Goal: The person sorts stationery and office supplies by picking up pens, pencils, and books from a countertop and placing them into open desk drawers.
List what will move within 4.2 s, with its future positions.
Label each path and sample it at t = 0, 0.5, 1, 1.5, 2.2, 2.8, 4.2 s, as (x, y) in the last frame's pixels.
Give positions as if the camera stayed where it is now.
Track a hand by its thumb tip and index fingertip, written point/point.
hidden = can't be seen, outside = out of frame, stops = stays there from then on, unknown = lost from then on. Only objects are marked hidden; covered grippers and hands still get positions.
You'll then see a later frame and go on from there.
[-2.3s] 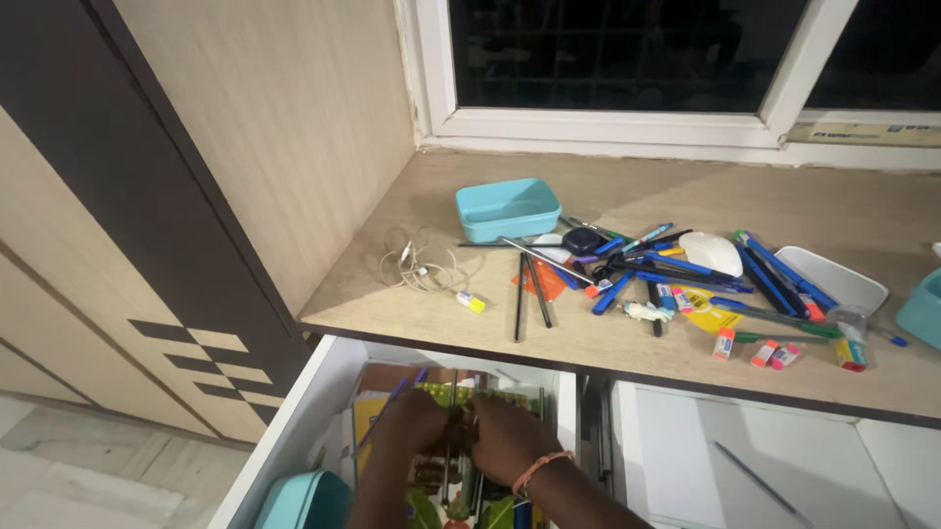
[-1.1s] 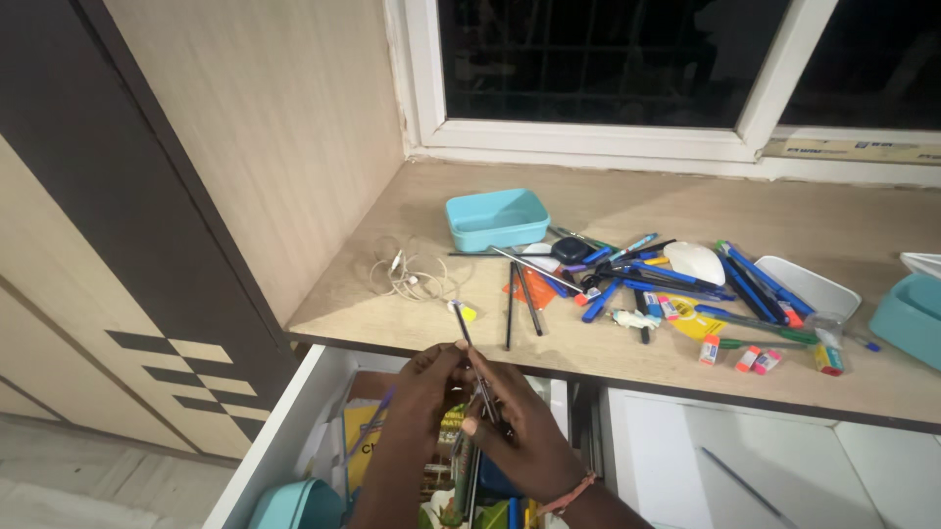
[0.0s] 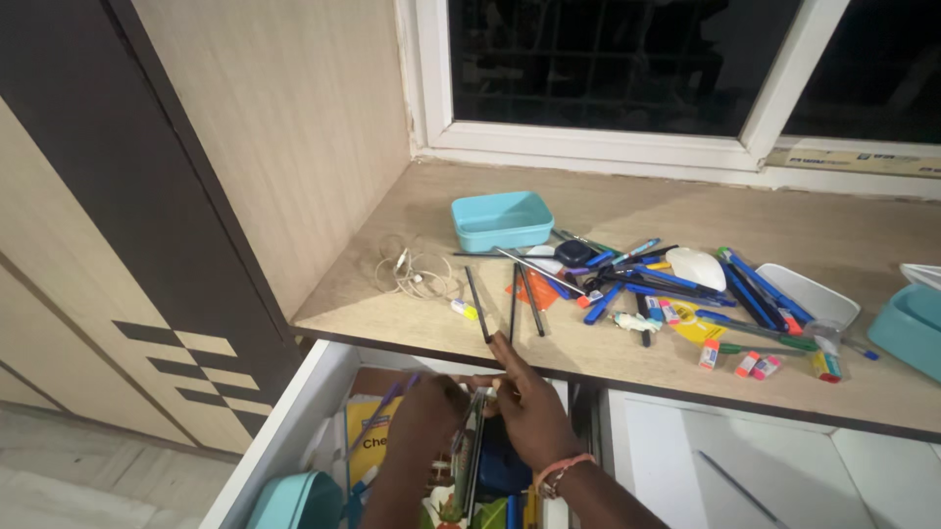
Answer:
clear pen with purple cap: (373, 416) (373, 416) (373, 416) (373, 416) (373, 416) (443, 417) (483, 305)
translucent purple pen: hidden hidden hidden hidden hidden (433, 407) (404, 325)
left hand: (461, 390)/(457, 397) (471, 428)/(456, 420) (477, 440)/(460, 433) (438, 387)/(425, 390) (368, 409)/(354, 410) (443, 428)/(438, 437) (413, 340)/(421, 353)
right hand: (498, 383)/(496, 329) (517, 381)/(515, 345) (497, 398)/(477, 389) (476, 455)/(485, 454) (472, 437)/(467, 440) (462, 413)/(467, 365) (506, 340)/(507, 315)

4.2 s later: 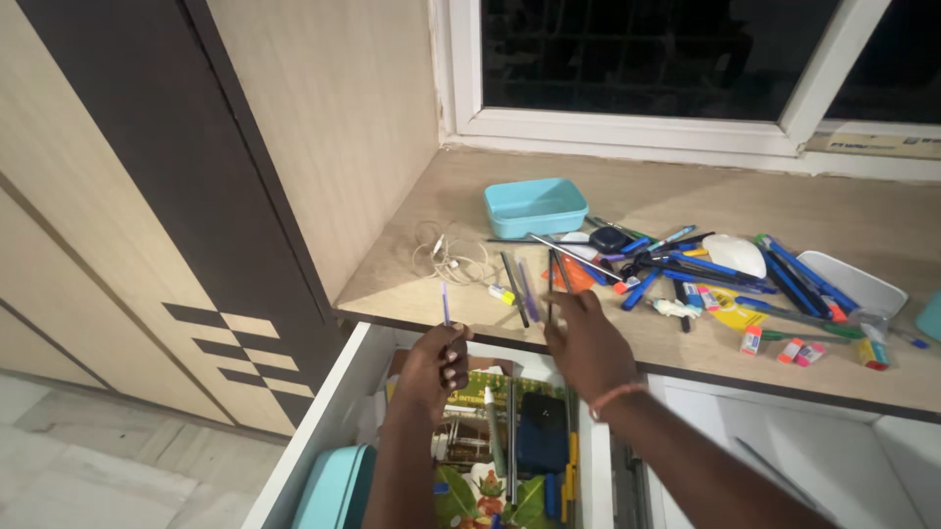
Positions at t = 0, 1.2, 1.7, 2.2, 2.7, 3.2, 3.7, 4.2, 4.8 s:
translucent purple pen: (445, 312) (351, 312) (361, 314) (371, 310) (386, 309) (398, 309) (408, 311) (480, 370) (558, 432)
clear pen with dark blue cap: hidden hidden hidden hidden (576, 303) (603, 294) (590, 298) (580, 297) (580, 297)
left hand: (455, 326)/(462, 339) (374, 321)/(376, 338) (383, 326)/(385, 342) (393, 323)/(390, 344) (407, 323)/(408, 338) (419, 327)/(421, 340) (427, 330)/(425, 345) (525, 414)/(523, 422) (545, 482)/(525, 456)
right hand: (547, 327)/(549, 302) (474, 503)/(451, 474) outside/(470, 509) (479, 485)/(480, 476) (573, 357)/(578, 332) (622, 340)/(613, 300) (608, 336)/(610, 318) (616, 341)/(604, 316) (618, 340)/(601, 325)

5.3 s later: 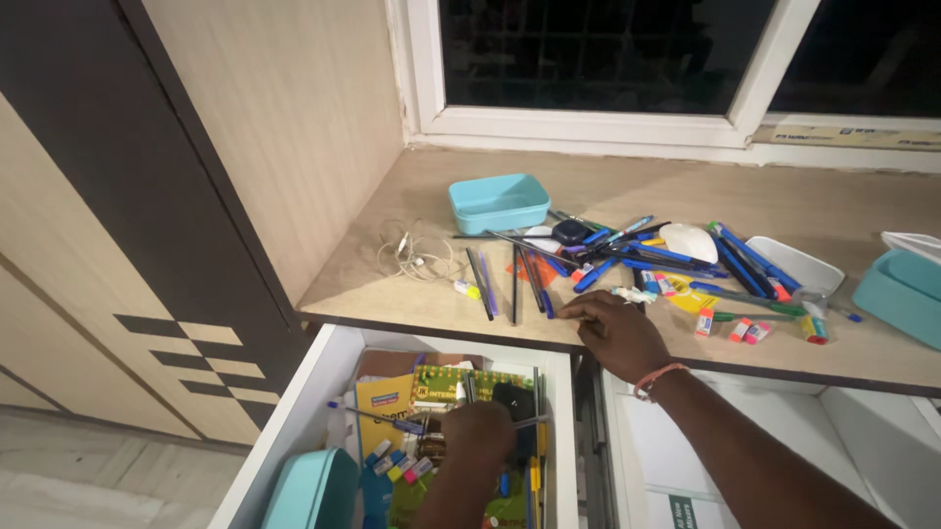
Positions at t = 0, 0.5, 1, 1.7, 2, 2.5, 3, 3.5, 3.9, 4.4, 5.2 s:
translucent purple pen: (526, 422) (516, 390) (504, 355) (505, 331) (498, 326) (493, 324) (480, 322) (478, 317) (480, 323) (485, 324) (488, 325)
blue pen cap: (504, 483) (504, 434) (504, 390) (525, 341) (522, 338) (521, 334) (515, 329) (520, 321) (517, 321) (524, 321) (534, 320)
blue pen: (662, 253) (662, 253) (662, 253) (662, 253) (662, 253) (662, 253) (650, 253) (658, 220) (583, 283) (572, 287) (565, 302)
left hand: (503, 425)/(496, 431) (493, 418)/(485, 421) (501, 373)/(506, 383) (517, 348)/(515, 354) (518, 351)/(515, 338) (517, 347)/(514, 336) (510, 341)/(503, 332) (508, 335)/(506, 325) (508, 340)/(507, 327) (514, 339)/(511, 326) (520, 336)/(522, 327)
right hand: (581, 329)/(563, 317) (599, 340)/(582, 321) (627, 337)/(615, 321) (622, 340)/(604, 306) (626, 349)/(610, 312) (647, 314)/(636, 301) (676, 257)/(664, 247) (646, 249)/(649, 222) (583, 281)/(577, 279) (577, 290)/(575, 283) (564, 309)/(563, 304)

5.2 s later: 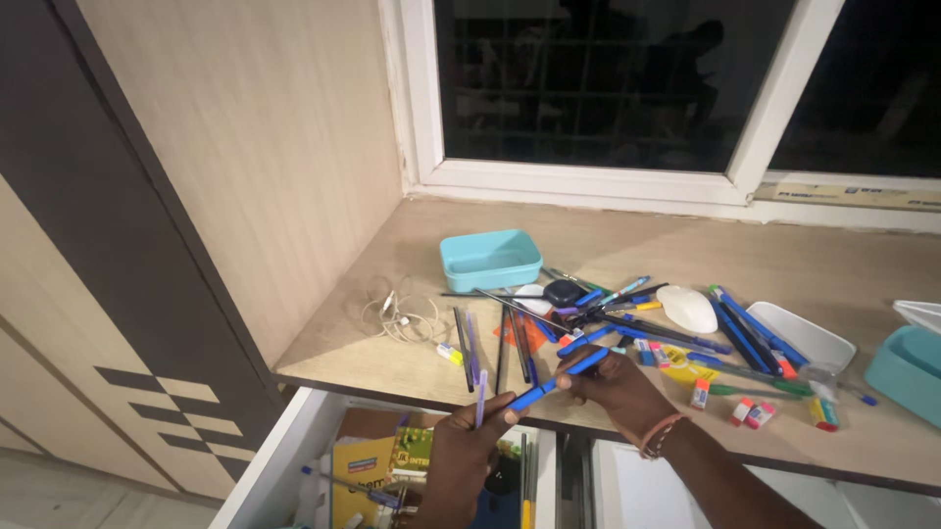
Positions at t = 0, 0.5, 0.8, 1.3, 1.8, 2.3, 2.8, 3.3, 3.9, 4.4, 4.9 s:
translucent purple pen: (481, 400) (434, 377) (401, 376) (361, 370) (320, 376) (298, 371) (353, 369) (391, 357) (516, 461) (522, 481) (497, 455)
blue pen cap: (528, 398) (484, 366) (437, 365) (407, 356) (379, 361) (364, 368) (390, 363) (431, 351) stops
blue pen: (563, 376) (509, 351) (445, 351) (420, 345) (398, 349) (386, 358) (411, 349) (442, 333) stops
left hand: (513, 414)/(517, 402) (471, 385)/(467, 376) (439, 377)/(428, 375) (398, 373)/(384, 380) (361, 372)/(349, 378) (346, 378)/(336, 382) (383, 376)/(362, 377) (402, 381)/(406, 369) (511, 485)/(506, 473) (520, 526)/(512, 523) (517, 489)/(513, 493)
right hand: (562, 384)/(562, 376) (560, 372)/(557, 371) (559, 369)/(562, 376) (565, 363)/(565, 370) (569, 359)/(569, 364) (574, 352)/(570, 361) (578, 350)/(571, 362) (576, 351)/(571, 363) (567, 362)/(563, 373) stops

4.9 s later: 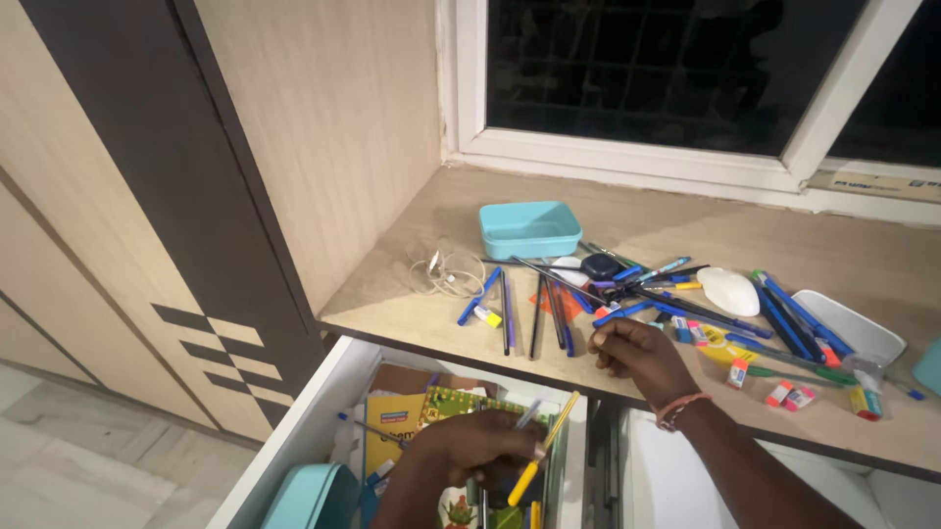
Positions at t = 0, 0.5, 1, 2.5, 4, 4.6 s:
translucent purple pen: (525, 417) (504, 364) (501, 362) (542, 458) (416, 332) (424, 358)
pen with yellow cap: (543, 450) (562, 364) (548, 363) (547, 312) (549, 304) (549, 304)
pen with yellow cap: (535, 516) (535, 516) (535, 516) hidden (585, 292) (570, 299)
left hand: (543, 450)/(538, 454) (539, 379)/(532, 398) (540, 378)/(538, 371) (532, 517)/(516, 498) (442, 334)/(454, 338) (436, 374)/(441, 393)
right hand: (601, 338)/(597, 347) (591, 336)/(592, 355) (601, 331)/(593, 334) (591, 337)/(589, 323) (614, 320)/(611, 306) (594, 332)/(592, 317)

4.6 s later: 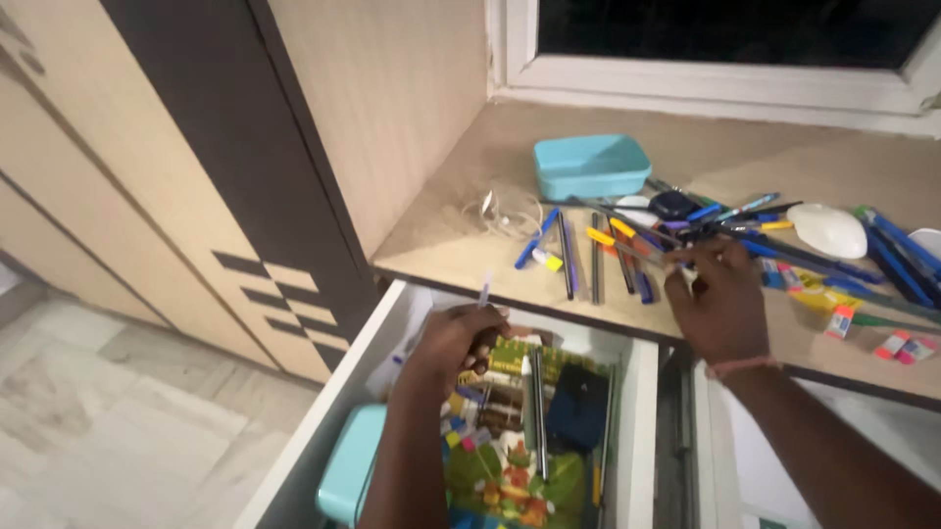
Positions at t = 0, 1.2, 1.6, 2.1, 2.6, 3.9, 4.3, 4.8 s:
translucent purple pen: (482, 298) (430, 296) (432, 283) (456, 286) (467, 286) (479, 289) (495, 290) (567, 253)
purple pen cap: hidden hidden (466, 325) (553, 274) (559, 278) (518, 289) (521, 291) (581, 273)
left hand: (495, 315)/(500, 335) (421, 273)/(464, 280) (422, 266)/(446, 256) (468, 276)/(472, 280) (481, 276)/(488, 285) (489, 278)/(494, 295) (484, 275)/(501, 275) (476, 275)/(492, 279)
right hand: (671, 275)/(669, 258) (500, 342)/(489, 336) (479, 338)/(468, 313) (572, 285)/(559, 272) (550, 281)/(549, 267) (536, 291)/(533, 284) (527, 299)/(529, 290) (574, 282)/(583, 277)

